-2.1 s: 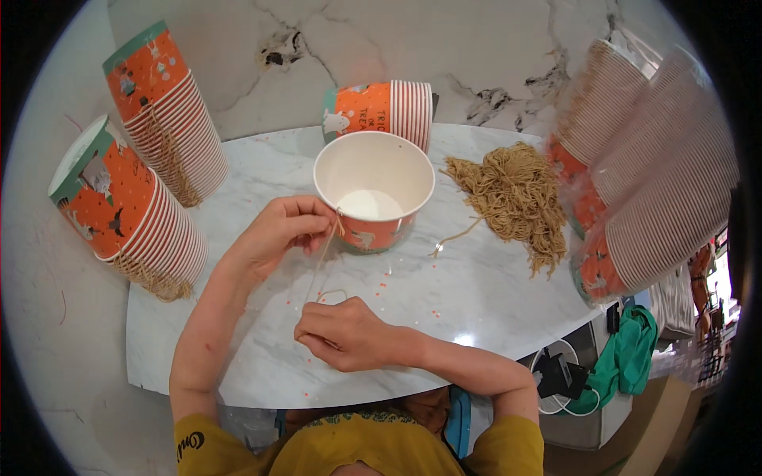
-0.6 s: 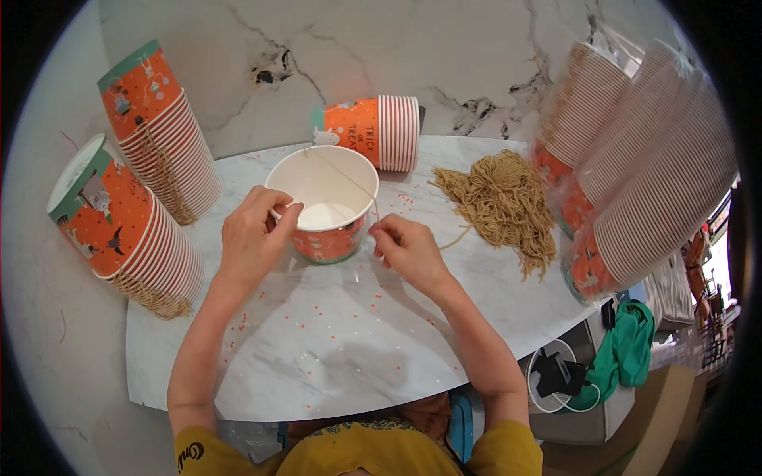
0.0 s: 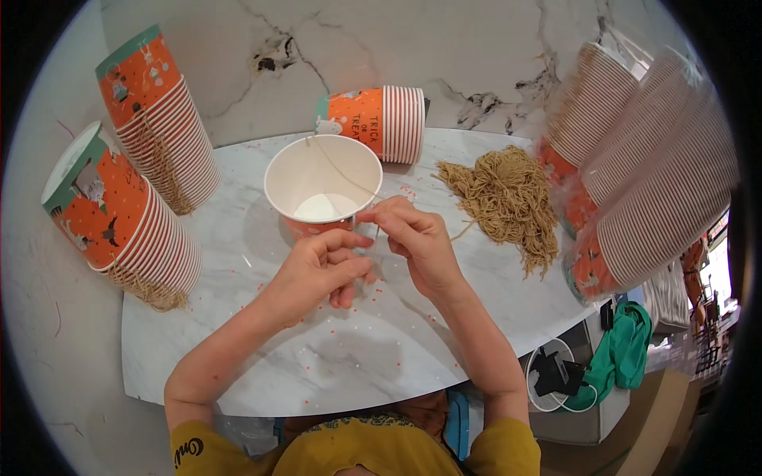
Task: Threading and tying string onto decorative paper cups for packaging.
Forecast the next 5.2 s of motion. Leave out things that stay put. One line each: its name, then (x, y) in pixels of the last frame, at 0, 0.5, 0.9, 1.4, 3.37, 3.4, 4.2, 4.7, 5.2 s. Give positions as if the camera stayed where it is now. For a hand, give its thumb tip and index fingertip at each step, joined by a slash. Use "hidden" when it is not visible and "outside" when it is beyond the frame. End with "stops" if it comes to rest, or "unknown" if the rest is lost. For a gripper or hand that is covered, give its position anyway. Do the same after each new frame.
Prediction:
orange Halloween paper cup: (323, 190) (323, 190) (323, 190) (323, 190) (321, 191) (321, 191) (320, 197) (310, 214) (309, 213)
left hand: (366, 260)/(367, 249) (361, 258)/(364, 236) (352, 252)/(357, 240) (350, 249)/(354, 252) (320, 235)/(330, 221) (321, 235)/(330, 222) (332, 241)/(338, 225) (330, 238)/(334, 241) (330, 238)/(334, 239)
right hand: (384, 214)/(366, 217) (372, 223)/(356, 219) (378, 219)/(361, 212) (383, 213)/(366, 208) (354, 242)/(357, 243) (354, 242)/(357, 243) (351, 242)/(354, 246) (347, 246)/(349, 253) (346, 246)/(347, 252)

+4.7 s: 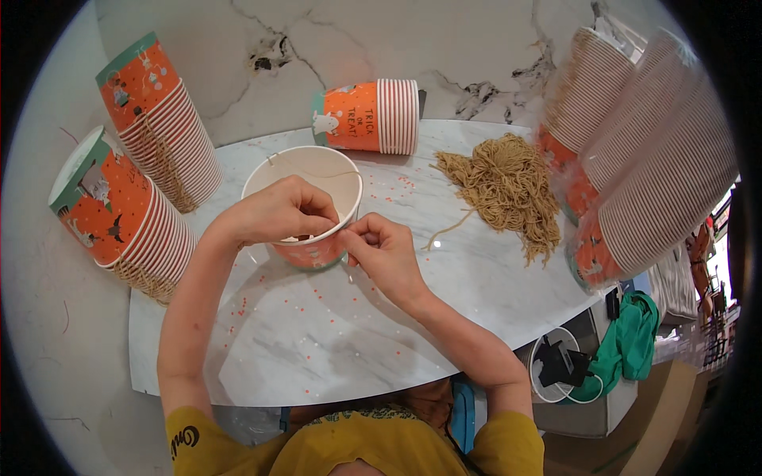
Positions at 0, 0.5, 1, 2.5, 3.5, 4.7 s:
orange Halloween paper cup: (305, 205) (304, 204) (304, 204) (295, 198) (345, 169) (344, 173)
tan twine string: (351, 174) (352, 172) (352, 174) (340, 187) (378, 174) (363, 175)
left hand: (327, 228)/(331, 231) (327, 228)/(331, 229) (323, 233)/(332, 233) (317, 278)/(318, 273) (346, 214)/(346, 215) (331, 210)/(333, 212)
right hand: (344, 235)/(346, 242) (343, 235)/(344, 241) (340, 241)/(339, 248) (332, 250)/(338, 249) (349, 236)/(353, 231) (353, 229)/(354, 212)

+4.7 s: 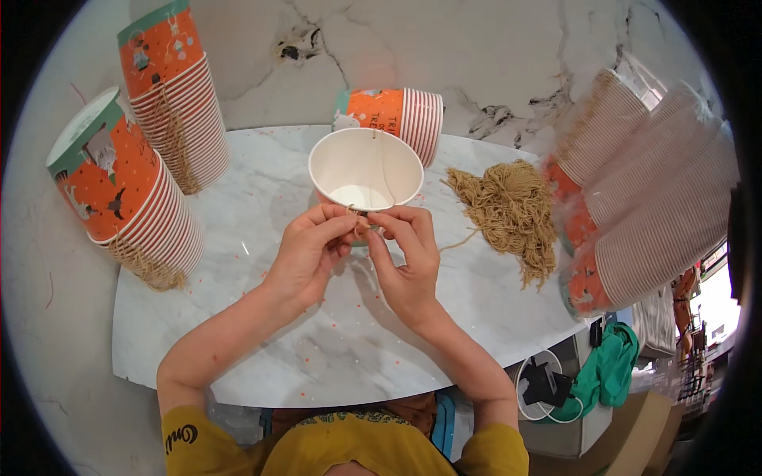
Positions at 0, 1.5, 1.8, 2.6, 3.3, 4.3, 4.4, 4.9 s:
orange Halloween paper cup: (366, 178) (360, 174) (359, 166) (350, 171) (346, 180) stops
tan twine string: (386, 184) (368, 176) (375, 158) (362, 159) (350, 185) (355, 193) stops
left hand: (348, 215)/(350, 217) (347, 213)/(344, 216) (341, 214)/(335, 214) (322, 204)/(327, 191) (323, 220)/(321, 223) (341, 239)/(339, 241) (336, 241)/(339, 239) (334, 230)/(338, 220)
right hand: (368, 237)/(373, 220) (357, 230)/(359, 224) (352, 204)/(355, 199) (344, 210)/(346, 207) (360, 223)/(357, 215) (357, 234)/(347, 239) (357, 233)/(347, 239) (353, 242)/(348, 244)

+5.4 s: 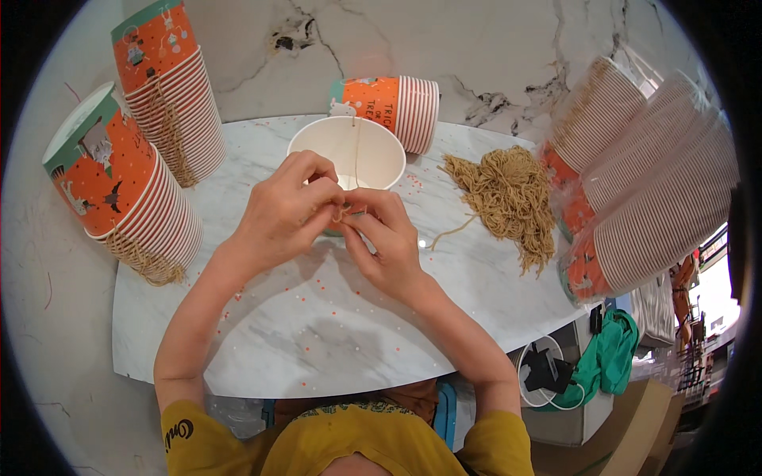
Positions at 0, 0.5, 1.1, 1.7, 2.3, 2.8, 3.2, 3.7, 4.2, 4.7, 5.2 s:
orange Halloween paper cup: (348, 167) (343, 173) (346, 176) (349, 178) (352, 171) (352, 174) (354, 178) (358, 179) (358, 178) (366, 177) (373, 178)
tan twine string: (356, 174) (359, 185) (361, 188) (359, 189) (367, 183) (372, 184) (375, 188) (385, 188) (384, 187) (392, 188) (398, 183)
left hand: (325, 206)/(330, 198) (317, 199)/(321, 191) (311, 190)/(308, 183) (318, 193)/(316, 188) (336, 231)/(346, 219) (343, 233)/(346, 225) (334, 234)/(339, 226) (303, 199)/(300, 193) (332, 206)/(323, 221) (334, 209)/(331, 216) (314, 206)/(320, 189)
right hand: (349, 227)/(348, 221) (352, 236)/(355, 231) (355, 242)/(357, 235) (348, 254)/(342, 248) (359, 243)/(361, 242) (362, 243)/(363, 243) (365, 244)/(369, 226) (369, 245)/(362, 221) (355, 253)/(342, 232) (356, 255)/(347, 235) (353, 255)/(346, 241)

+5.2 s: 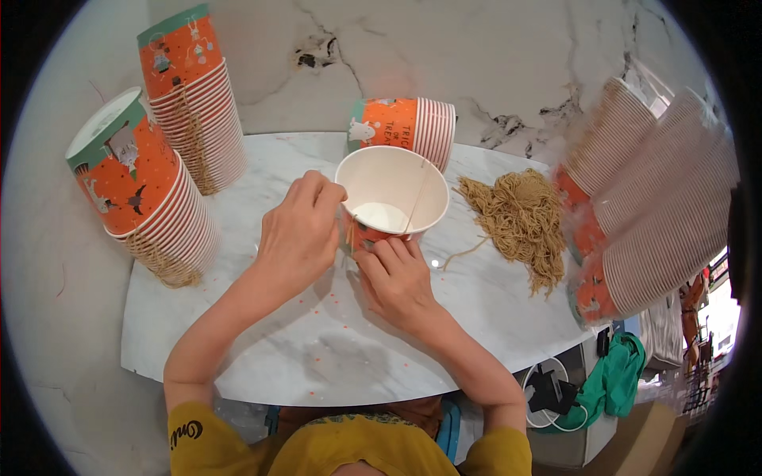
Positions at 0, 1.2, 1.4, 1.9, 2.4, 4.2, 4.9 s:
orange Halloween paper cup: (391, 199) (340, 163) (340, 155) (359, 179) (355, 179) (118, 77) (107, 125)
tan twine string: (414, 205) hidden hidden (409, 236) hidden (53, 161) (87, 174)
left hand: (332, 223)/(339, 206) (289, 161)/(292, 162) (278, 154)/(281, 158) (289, 169)/(292, 171) (283, 167)/(287, 166) (54, 173)/(48, 123) (61, 168)/(60, 152)
right hand: (367, 272)/(361, 258) (406, 233)/(407, 213) (401, 234)/(401, 219) (407, 210)/(391, 213) (416, 176)/(405, 188) (188, 99)/(175, 114) (162, 131)/(150, 147)

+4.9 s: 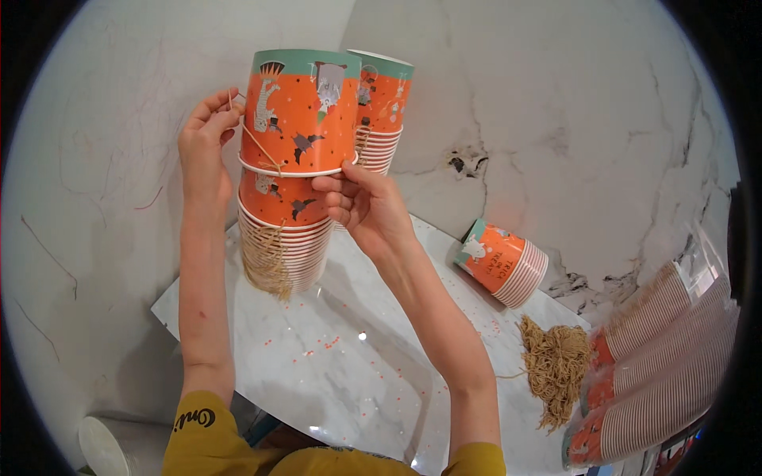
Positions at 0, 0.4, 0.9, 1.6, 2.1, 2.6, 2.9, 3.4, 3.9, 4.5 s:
orange Halloween paper cup: (301, 114) (301, 137) (299, 147) (294, 153) (296, 156) stops
tan twine string: (254, 138) (256, 157) (252, 174) (257, 218) (257, 218) hidden hidden hidden hidden hidden
left hand: (232, 108)/(235, 92) (236, 109)/(235, 95) (246, 107)/(248, 104) (246, 110)/(243, 110) (275, 111)/(269, 108) (269, 112)/(262, 114) (265, 111)/(261, 112) (280, 127)/(289, 116) (465, 251)/(463, 236) (459, 250)/(456, 245)
right hand: (352, 163)/(331, 167) (347, 187)/(330, 198) (340, 198)/(329, 217) (337, 204)/(330, 220) (336, 207)/(329, 224) (330, 216)/(322, 237) (331, 251)/(326, 272) (480, 299)/(480, 298) (506, 299)/(526, 291) (504, 296)/(532, 290)

